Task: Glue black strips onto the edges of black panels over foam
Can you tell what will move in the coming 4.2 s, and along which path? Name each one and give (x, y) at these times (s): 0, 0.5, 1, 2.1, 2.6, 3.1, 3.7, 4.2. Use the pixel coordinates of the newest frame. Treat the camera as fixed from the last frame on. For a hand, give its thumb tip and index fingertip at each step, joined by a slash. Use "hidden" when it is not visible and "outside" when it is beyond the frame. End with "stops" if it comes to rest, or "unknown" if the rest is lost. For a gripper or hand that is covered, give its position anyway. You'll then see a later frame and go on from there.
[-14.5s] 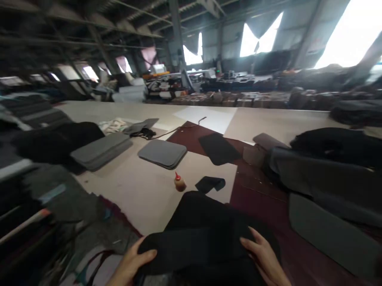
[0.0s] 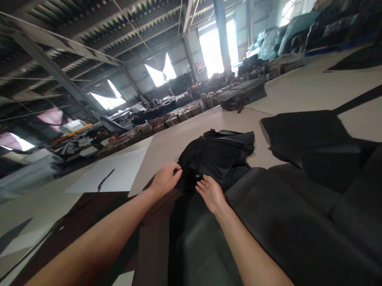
tied bundle of black strips: (215, 157) (218, 158) (213, 157) (172, 179) (168, 178) (166, 183) (164, 177) (167, 177)
right hand: (205, 176)/(204, 175) (205, 175)/(205, 175) (214, 163)/(205, 167) (181, 179)/(180, 178) (182, 171)/(178, 175) (182, 172)/(176, 177) (176, 179)/(173, 184) (175, 178)/(173, 185)

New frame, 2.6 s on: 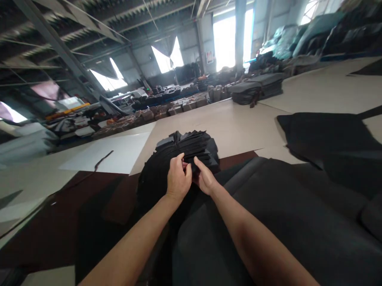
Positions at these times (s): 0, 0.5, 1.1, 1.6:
left hand: (186, 167)/(184, 156) (181, 177)/(162, 164) (152, 179)/(161, 159) (169, 184)/(150, 189)
right hand: (193, 158)/(187, 161) (193, 159)/(185, 163) (186, 165)/(181, 171) (184, 164)/(180, 172)

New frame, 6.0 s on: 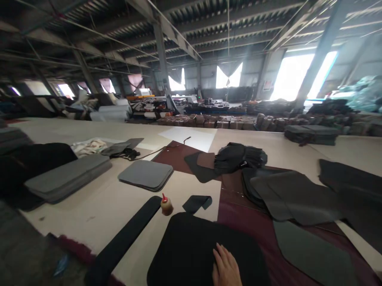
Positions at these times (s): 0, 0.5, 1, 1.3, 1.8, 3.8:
long black strip: (127, 236) (127, 236) (127, 236) (127, 236) (135, 226) (139, 228)
right hand: (218, 262)/(213, 250) (206, 264)/(210, 250) (181, 260)/(187, 246) (183, 257)/(191, 244) (184, 255)/(191, 244) unknown

